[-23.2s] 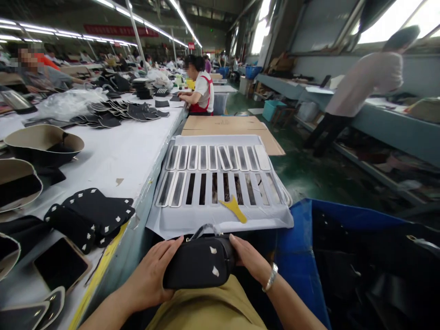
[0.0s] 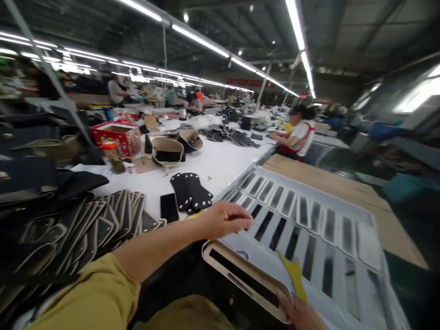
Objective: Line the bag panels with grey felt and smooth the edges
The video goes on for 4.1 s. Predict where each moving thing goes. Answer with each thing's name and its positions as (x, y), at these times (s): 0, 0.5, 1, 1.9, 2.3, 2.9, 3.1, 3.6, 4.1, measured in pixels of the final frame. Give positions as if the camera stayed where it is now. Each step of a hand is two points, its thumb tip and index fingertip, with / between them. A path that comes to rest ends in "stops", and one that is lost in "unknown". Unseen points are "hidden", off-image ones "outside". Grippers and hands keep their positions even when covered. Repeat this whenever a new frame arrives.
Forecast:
left hand: (248, 225)/(253, 227) (213, 246)/(212, 240) (222, 245)/(216, 254) (205, 248)/(201, 254) (206, 245)/(201, 250) (210, 258)/(198, 255) (206, 251)/(198, 256) (208, 245)/(200, 253) (211, 246)/(200, 253)

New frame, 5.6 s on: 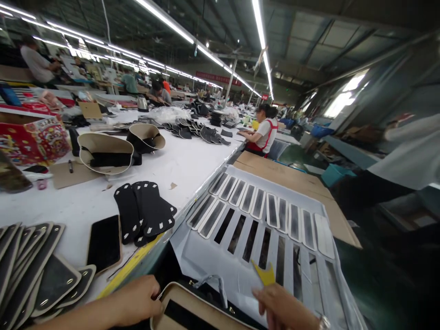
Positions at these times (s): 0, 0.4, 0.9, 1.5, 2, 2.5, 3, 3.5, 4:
black leather bag body with handle: (203, 301) (202, 299) (201, 297) (199, 295) outside outside outside outside outside
beige slotted oval panel: (195, 316) (193, 313) (191, 310) (189, 307) outside outside outside (173, 297) outside
white-edged grey felt insert with black pocket: (212, 219) (212, 219) (218, 220) (228, 222) (247, 246) (240, 295) outside outside (195, 327)

